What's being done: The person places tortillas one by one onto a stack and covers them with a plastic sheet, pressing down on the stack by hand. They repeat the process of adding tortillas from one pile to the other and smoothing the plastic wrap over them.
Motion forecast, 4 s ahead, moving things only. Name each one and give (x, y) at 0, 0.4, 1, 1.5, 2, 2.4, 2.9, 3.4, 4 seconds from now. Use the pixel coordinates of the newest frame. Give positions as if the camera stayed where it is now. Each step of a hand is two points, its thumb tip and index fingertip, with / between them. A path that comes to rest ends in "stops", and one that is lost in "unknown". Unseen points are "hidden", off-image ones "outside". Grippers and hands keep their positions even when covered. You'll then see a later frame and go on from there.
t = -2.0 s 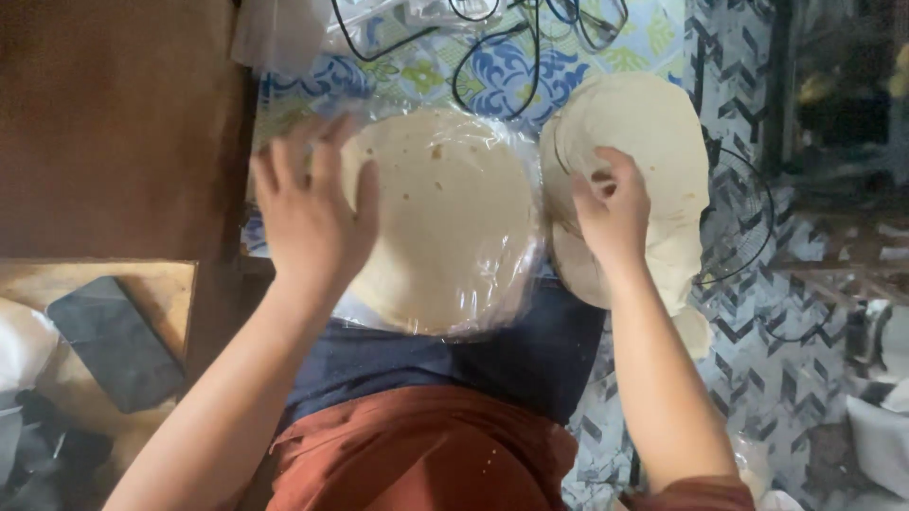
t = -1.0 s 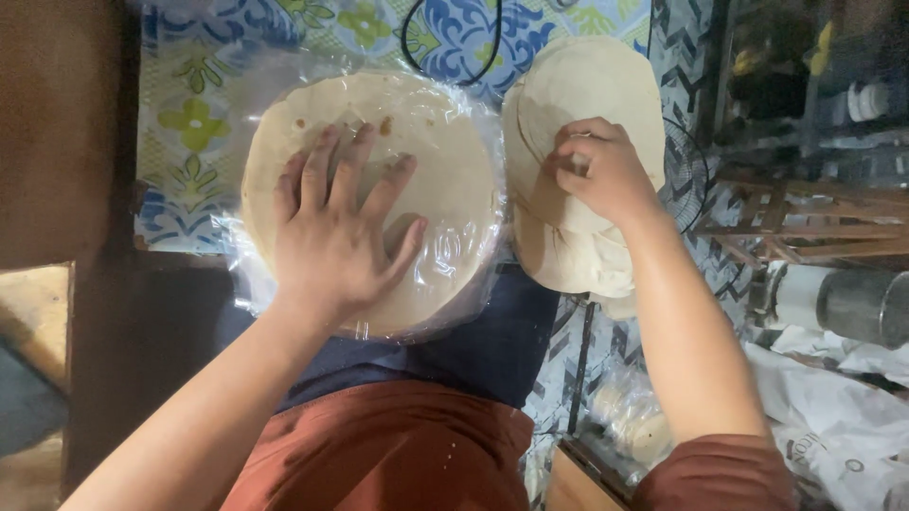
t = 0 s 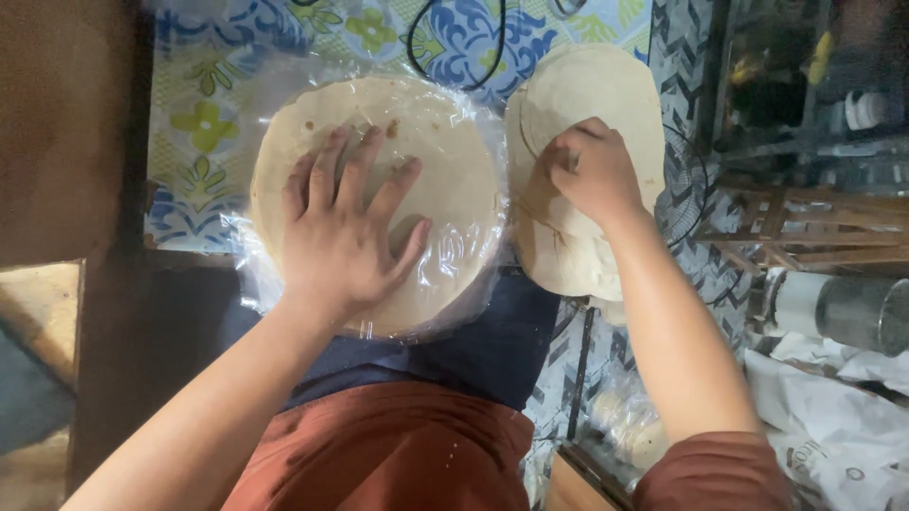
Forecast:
round flour tortilla: (591, 125) (590, 125) (588, 122) (652, 100) (611, 189) (534, 356) (396, 208) (409, 211) (409, 211)
left hand: (424, 226)/(413, 162) (424, 225)/(411, 161) (420, 225)/(407, 161) (419, 223)/(406, 159) (505, 296)/(447, 171) (371, 341)/(425, 305) (266, 298)/(282, 250) (164, 306)/(66, 257) (178, 144)/(156, 93)
right hand: (560, 171)/(558, 150) (561, 170)/(555, 149) (561, 144)/(573, 136) (697, 78)/(719, 79) unknown

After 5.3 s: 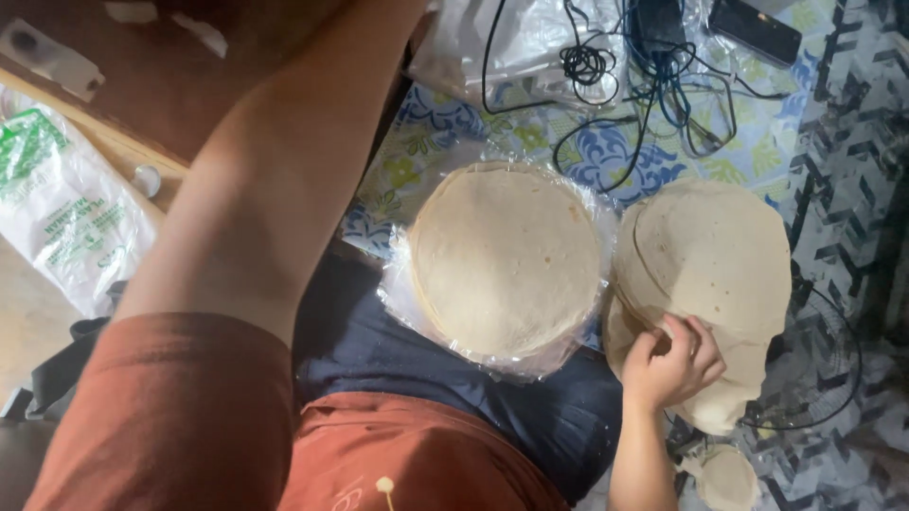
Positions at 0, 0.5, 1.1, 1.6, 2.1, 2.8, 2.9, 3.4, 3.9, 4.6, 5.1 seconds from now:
round flour tortilla: (713, 260) (713, 260) (713, 260) (713, 260) (713, 260) (713, 260) (713, 260) (713, 260) (713, 260) (721, 221) (822, 249)
clear plastic sheet: hidden hidden (537, 128) (623, 301) (754, 360) (517, 251) (515, 251) (512, 249) (498, 237) (504, 242) (504, 242)
right hand: (661, 333)/(668, 321) (657, 329)/(664, 317) (626, 347)/(638, 332) (752, 419)/(731, 420) (815, 405)/(787, 432) (605, 303)/(639, 287) (593, 315)/(623, 299) (649, 325)/(684, 306) (596, 248)/(619, 215) (684, 217)/(687, 218) outside

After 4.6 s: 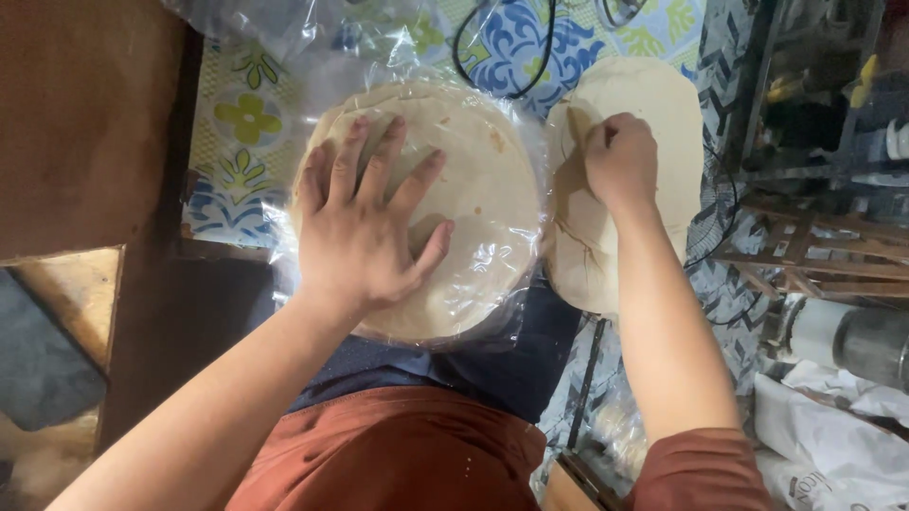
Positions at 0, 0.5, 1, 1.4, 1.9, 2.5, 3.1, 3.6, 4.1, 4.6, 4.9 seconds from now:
round flour tortilla: (633, 131) (721, 145) (779, 304) (617, 372) (443, 237) (437, 230) stops
clear plastic sheet: hidden hidden hidden hidden hidden (623, 49) (786, 230) (740, 202) (439, 225) (442, 232) (430, 227)
left hand: (446, 227)/(433, 153) (442, 236)/(430, 165) (550, 355)/(506, 231) (447, 355)/(470, 348) (309, 307)/(339, 282) (596, 76)/(559, 54) (503, 75)/(522, 54) (537, 172)/(528, 115) (326, 232)/(332, 206) (273, 209)/(233, 139) (442, 213)/(443, 151)
right hand: (596, 131)/(599, 130) (799, 101)/(825, 96) (876, 339)/(853, 336) (713, 356)/(726, 331) (524, 356)/(532, 327) (579, 342)/(580, 312) (797, 237)/(748, 238) (754, 203)/(754, 216) (534, 206)/(536, 198) (601, 199)/(641, 176) (458, 215)/(479, 157)

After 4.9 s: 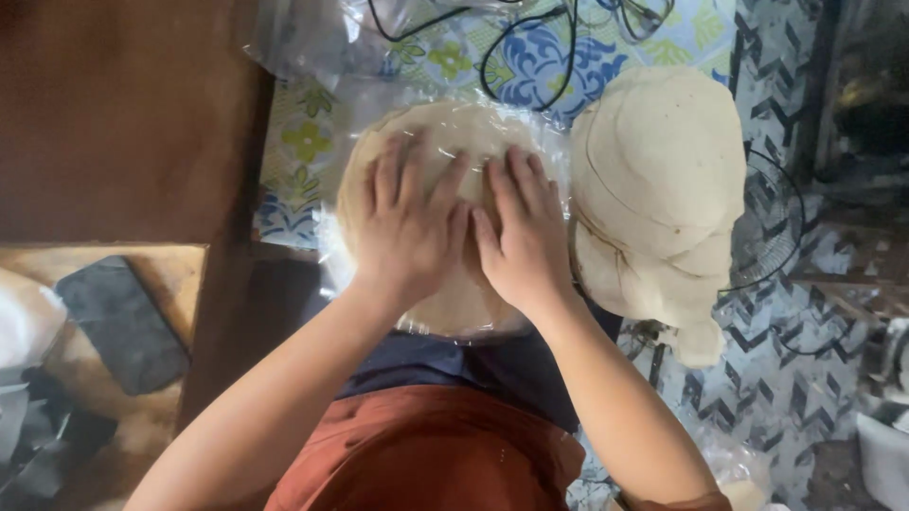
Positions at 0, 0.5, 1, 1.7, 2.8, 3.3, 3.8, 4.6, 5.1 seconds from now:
round flour tortilla: (670, 148) (666, 144) (679, 155) (775, 347) (453, 219) stops
clear plastic sheet: hidden hidden hidden hidden hidden hidden hidden (513, 238) (538, 306)
left hand: (463, 207)/(461, 153) (470, 221)/(454, 158) (470, 225)/(456, 163) (568, 338)/(524, 180) (327, 72)/(305, 40) outside unknown
right hand: (479, 213)/(494, 159) (603, 170)/(599, 159) (640, 135)/(666, 133) (878, 319)/(870, 301) (605, 243)/(615, 225) (598, 247)/(609, 225) (599, 241)/(612, 222) (544, 309)/(535, 302) (572, 340)/(568, 343)

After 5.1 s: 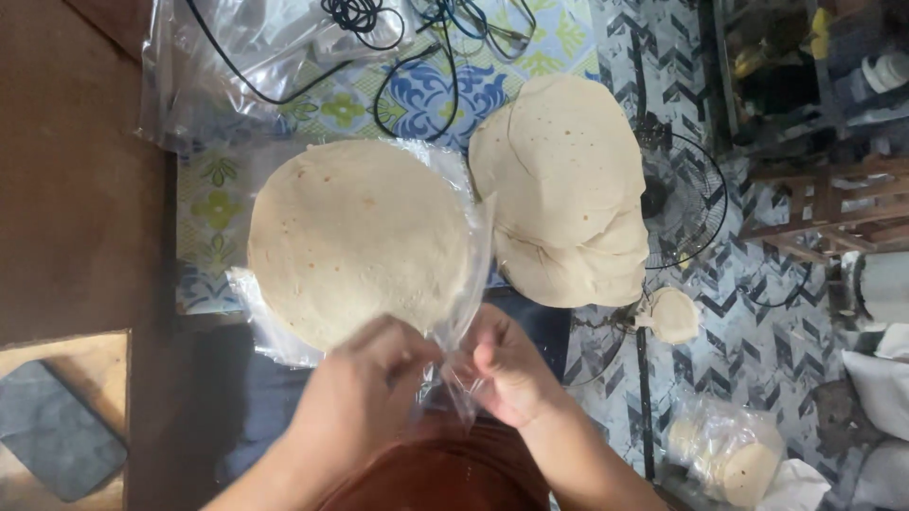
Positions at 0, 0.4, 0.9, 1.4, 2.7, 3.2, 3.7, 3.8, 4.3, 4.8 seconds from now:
round flour tortilla: (574, 149) (574, 149) (574, 149) (574, 149) (574, 148) (578, 152) (658, 140) (719, 152) (644, 274) (413, 226)
clear plastic sheet: (462, 312) (652, 271) (522, 195) (361, 252) (354, 256) stops
clear plastic sheet: hidden (146, 71) (151, 131) stops
left hand: (417, 353)/(416, 343) (142, 115)/(96, 87) (364, 184)/(391, 181) (271, 220)/(250, 183) (399, 256)/(376, 204) (398, 260)/(375, 206) (396, 261)/(373, 207) (394, 262)/(371, 207) (430, 319)/(370, 199) (268, 291)/(274, 276)
right hand: (487, 337)/(490, 341) (755, 299)/(734, 323) (653, 175)/(609, 219) (475, 217)/(490, 237) (514, 136)/(536, 124) (521, 114)/(557, 111) (698, 128)/(679, 108) (785, 132)/(757, 107) (719, 333)/(722, 244) (547, 214)/(536, 202)

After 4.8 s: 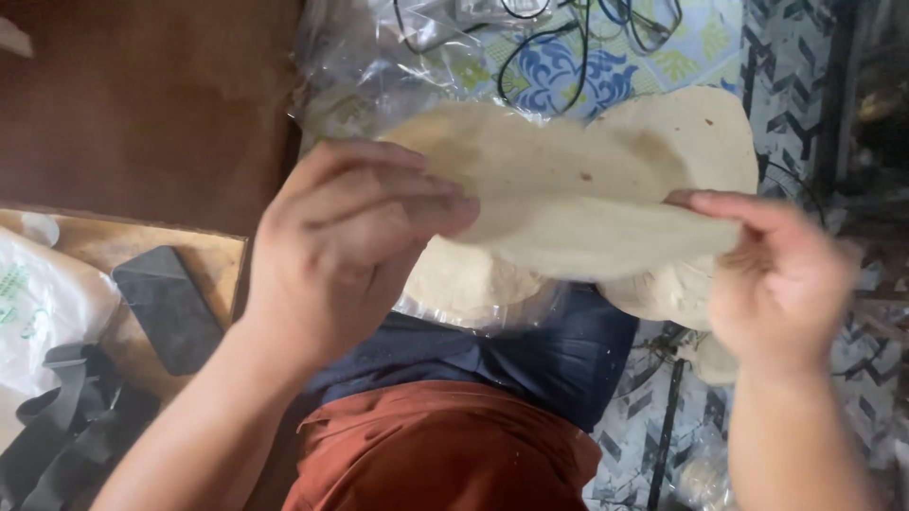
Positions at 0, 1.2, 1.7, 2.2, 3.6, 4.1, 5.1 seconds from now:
round flour tortilla: (568, 199) (471, 210) stops
round flour tortilla: (682, 142) (682, 142) (682, 142) (682, 142) (682, 142) (675, 162) (869, 130)
clear plastic sheet: (369, 92) (563, 130) (487, 192) (473, 206) (462, 207) (459, 222) (459, 222)
left hand: (441, 224)/(460, 211) (471, 54)/(481, 124) (464, 186)/(421, 113) (389, 160)/(396, 174) (496, 218)/(480, 154) (498, 219)/(481, 160) (500, 239)/(477, 166)
right hand: (698, 219)/(690, 205) (612, 243)/(590, 176) (585, 184)/(574, 184) (571, 207)/(562, 203) (542, 205)/(555, 166) (597, 216)/(602, 197) (896, 157)/outside

